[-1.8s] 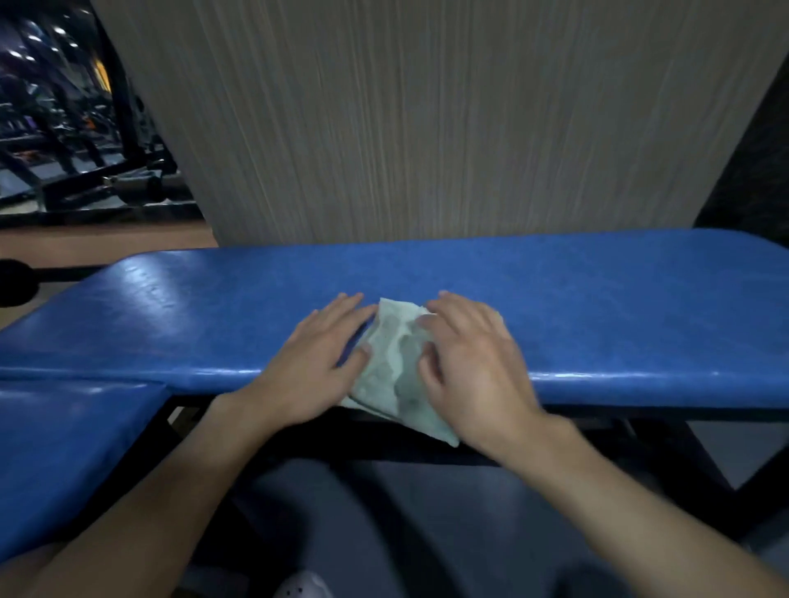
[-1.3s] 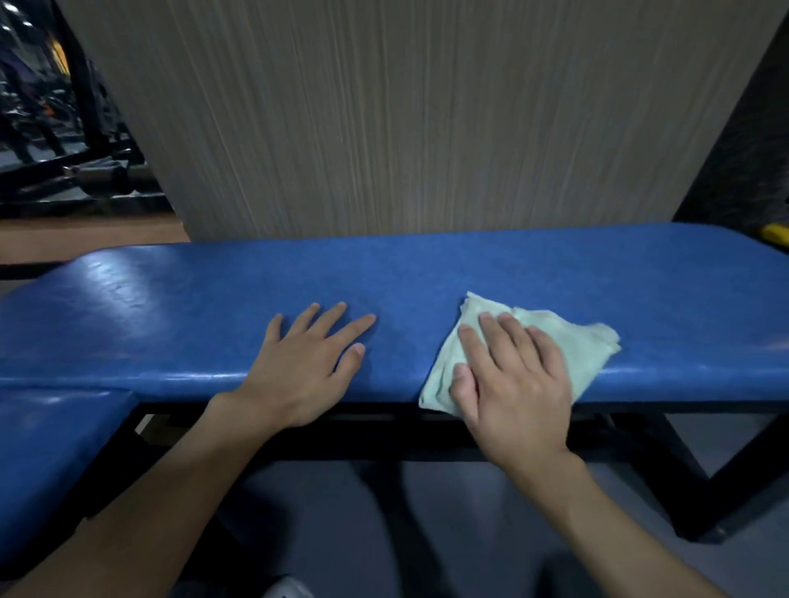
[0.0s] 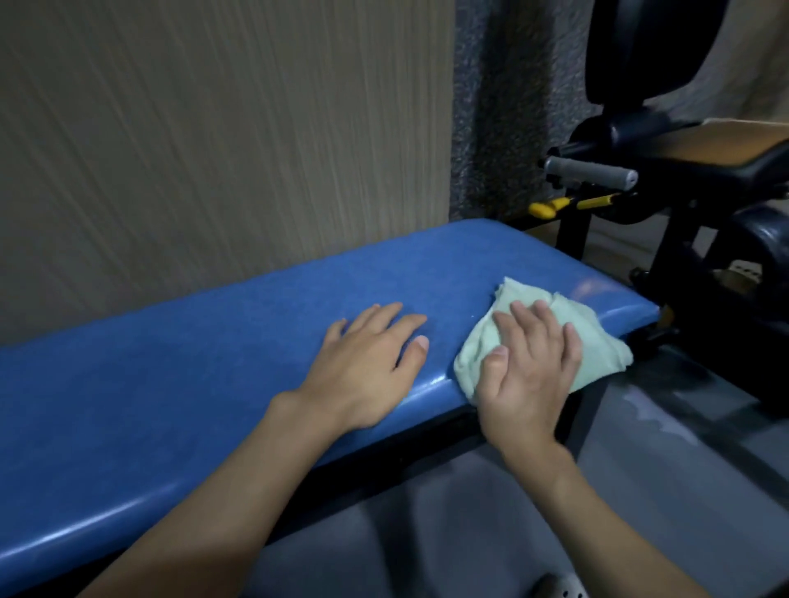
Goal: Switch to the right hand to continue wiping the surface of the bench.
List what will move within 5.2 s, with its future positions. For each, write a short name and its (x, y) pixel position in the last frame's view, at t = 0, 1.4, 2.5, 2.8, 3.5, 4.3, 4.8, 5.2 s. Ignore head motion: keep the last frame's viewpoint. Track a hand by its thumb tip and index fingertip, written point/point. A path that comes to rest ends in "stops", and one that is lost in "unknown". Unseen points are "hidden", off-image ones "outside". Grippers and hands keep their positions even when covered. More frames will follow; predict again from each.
pale green cloth: (540, 343) (547, 272) (475, 235) (468, 236) (434, 244) (415, 249) (399, 253) (343, 268)
left hand: (424, 339)/(422, 317) (482, 284)/(474, 266) (432, 248)/(430, 241) (408, 254)/(407, 251) (341, 265)/(344, 258) (431, 243)/(420, 238) (426, 244)/(409, 231) (371, 258)/(359, 245)
right hand: (500, 346)/(500, 319) (514, 248)/(538, 246) (443, 222)/(452, 222) (427, 239)/(436, 231) (393, 240)/(399, 235) (460, 236)/(452, 229) (447, 240)/(431, 234) (401, 253)/(393, 244)

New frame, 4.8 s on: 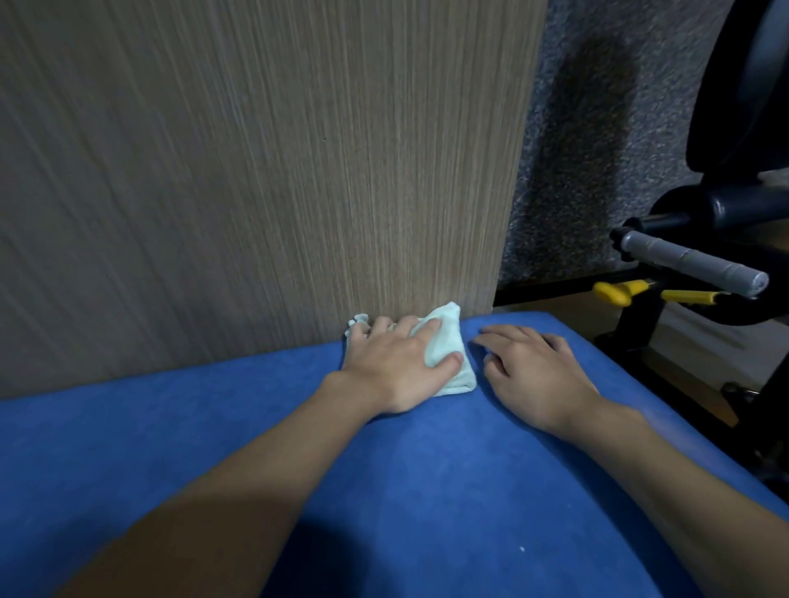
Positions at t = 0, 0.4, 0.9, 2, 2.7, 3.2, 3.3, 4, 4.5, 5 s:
pale green cloth: (419, 354) (340, 368) (242, 382) (41, 420) outside outside outside outside outside outside
left hand: (458, 353)/(438, 321) (378, 363)/(368, 334) (271, 375)/(273, 346) (67, 412)/(97, 376) outside outside outside outside outside outside
right hand: (489, 352)/(468, 335) (420, 367)/(413, 342) (306, 397)/(313, 367) (125, 444)/(171, 407) outside outside outside outside outside outside

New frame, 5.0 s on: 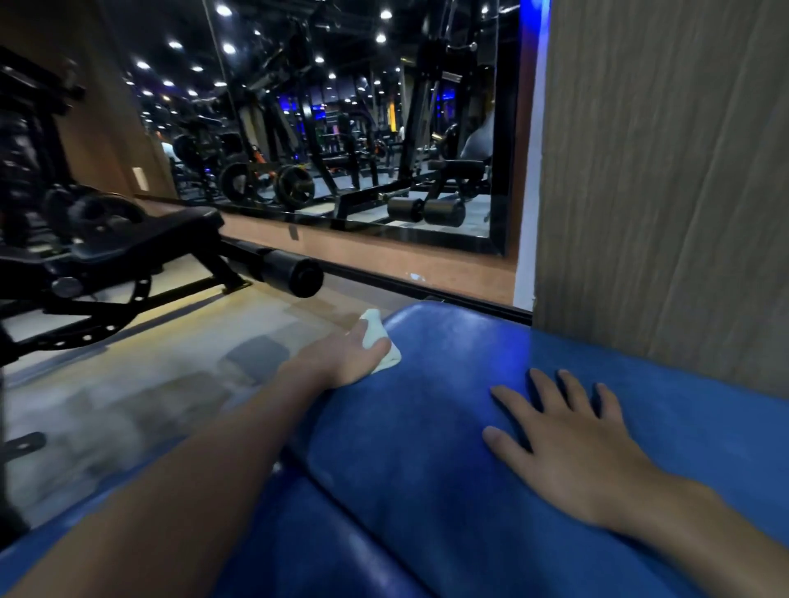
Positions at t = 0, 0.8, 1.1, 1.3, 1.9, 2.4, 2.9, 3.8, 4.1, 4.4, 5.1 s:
pale green cloth: (367, 345) (345, 590) outside outside outside outside (252, 547) outside outside (215, 494) outside
left hand: (388, 338)/(368, 319) outside/(396, 515) outside/(325, 557) outside/(228, 573) outside outside outside outside outside outside outside
right hand: (488, 425)/(492, 381) (389, 537)/(427, 440) outside/(424, 560) outside/(276, 591) outside outside/(236, 577) (178, 592)/(187, 519) outside outside (149, 526)/(160, 468) outside

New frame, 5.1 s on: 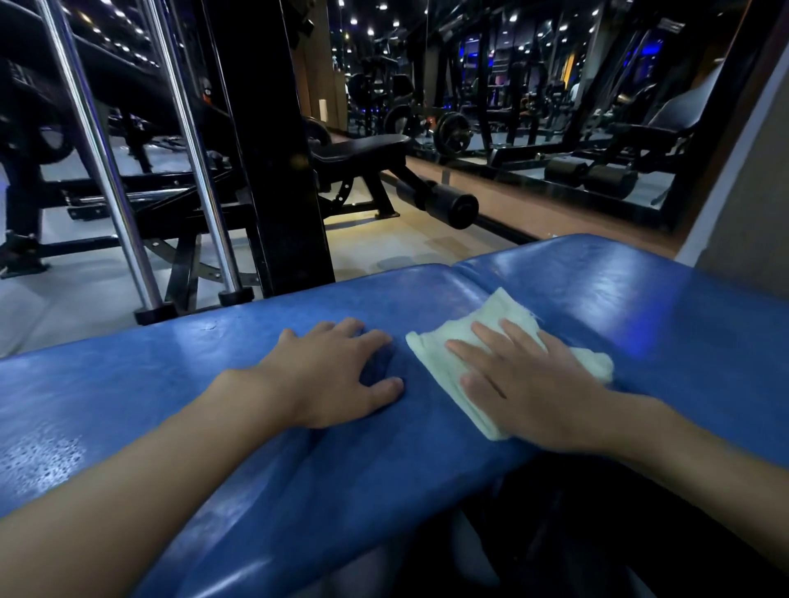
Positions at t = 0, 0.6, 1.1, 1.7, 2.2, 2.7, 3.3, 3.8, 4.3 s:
pale green cloth: (501, 363) (433, 300) (431, 301) (475, 365) (395, 280) (465, 372) (404, 301) (399, 302) (451, 396)
left hand: (405, 380)/(392, 341) (394, 384)/(380, 341) (392, 383)/(373, 347) (358, 385)/(348, 353) (358, 383)/(352, 339) (355, 385)/(347, 350) (339, 380)/(333, 346) (337, 379)/(331, 346) (322, 387)/(314, 346)
right hand: (468, 373)/(448, 339) (400, 306)/(395, 283) (399, 307)/(393, 285) (435, 371)/(423, 334) (363, 279)/(364, 265) (432, 386)/(413, 350) (373, 306)/(367, 285) (368, 306)/(360, 285) (422, 411)/(396, 357)

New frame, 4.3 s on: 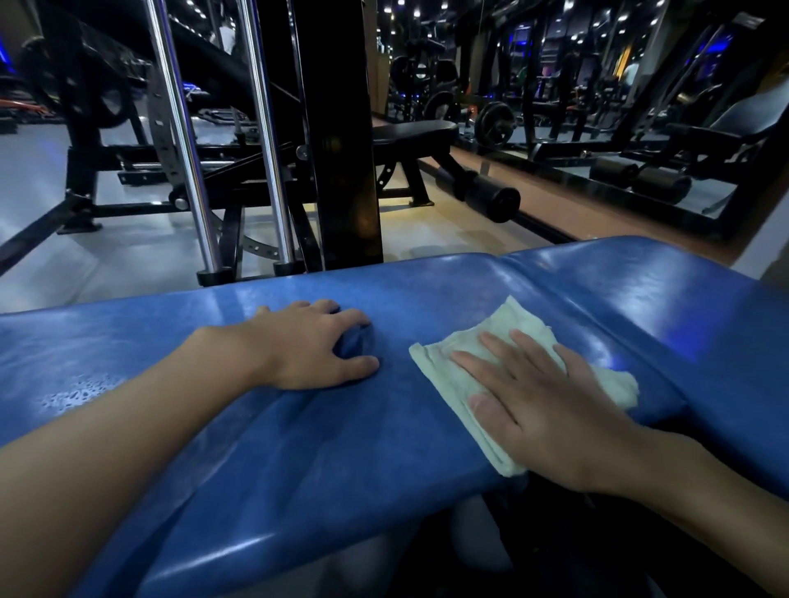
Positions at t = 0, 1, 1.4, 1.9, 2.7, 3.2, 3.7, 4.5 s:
pale green cloth: (513, 380) (447, 307) (491, 382) (408, 277) (477, 396) (389, 281) (414, 328) (390, 292)
left hand: (381, 360)/(370, 321) (379, 359)/(370, 321) (368, 356)/(359, 320) (368, 356)/(361, 316) (347, 354)/(336, 320) (338, 358)/(334, 320) (328, 365)/(325, 327) (317, 362)/(317, 329)
right hand: (488, 390)/(455, 338) (417, 312)/(406, 288) (463, 390)/(434, 341) (378, 273)/(373, 257) (450, 413)/(417, 354) (360, 279)/(355, 263) (381, 330)/(371, 302) (356, 292)/(354, 271)

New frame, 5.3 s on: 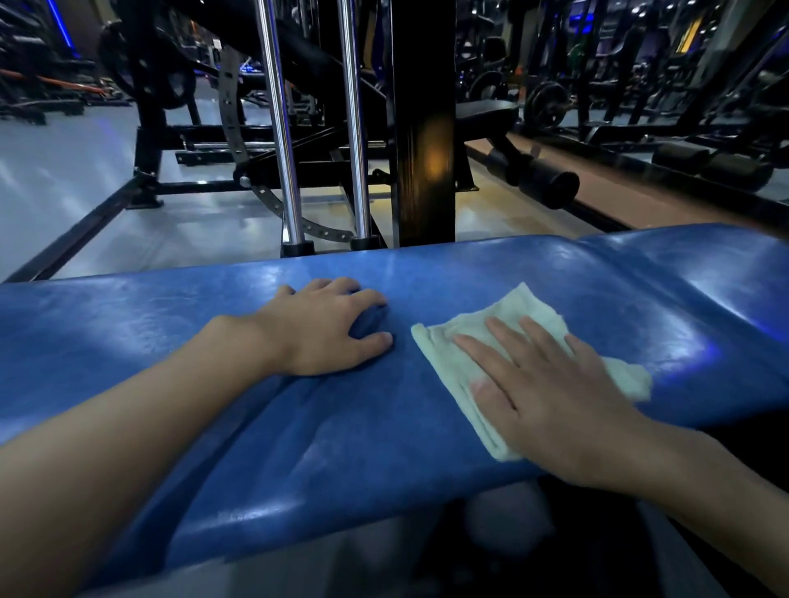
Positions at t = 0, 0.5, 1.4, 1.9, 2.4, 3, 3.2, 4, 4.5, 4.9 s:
pale green cloth: (518, 366) (457, 274) (508, 373) (442, 272) (446, 290) (447, 328) (413, 272) (469, 402) (396, 273) (392, 276)
left hand: (393, 334)/(387, 300) (396, 334)/(390, 302) (395, 331)/(387, 303) (371, 332)/(364, 298) (371, 335)/(362, 305) (344, 343)/(342, 298) (345, 343)/(344, 296) (340, 337)/(337, 298) (319, 343)/(319, 303) (320, 341)/(318, 303)
right hand: (491, 378)/(458, 322) (425, 275)/(418, 254) (477, 386)/(448, 334) (412, 273)/(406, 252) (415, 291)/(405, 268) (410, 326)/(398, 294) (381, 275)/(375, 254) (427, 428)/(416, 382) (362, 277)/(357, 254) (359, 280)/(354, 257)

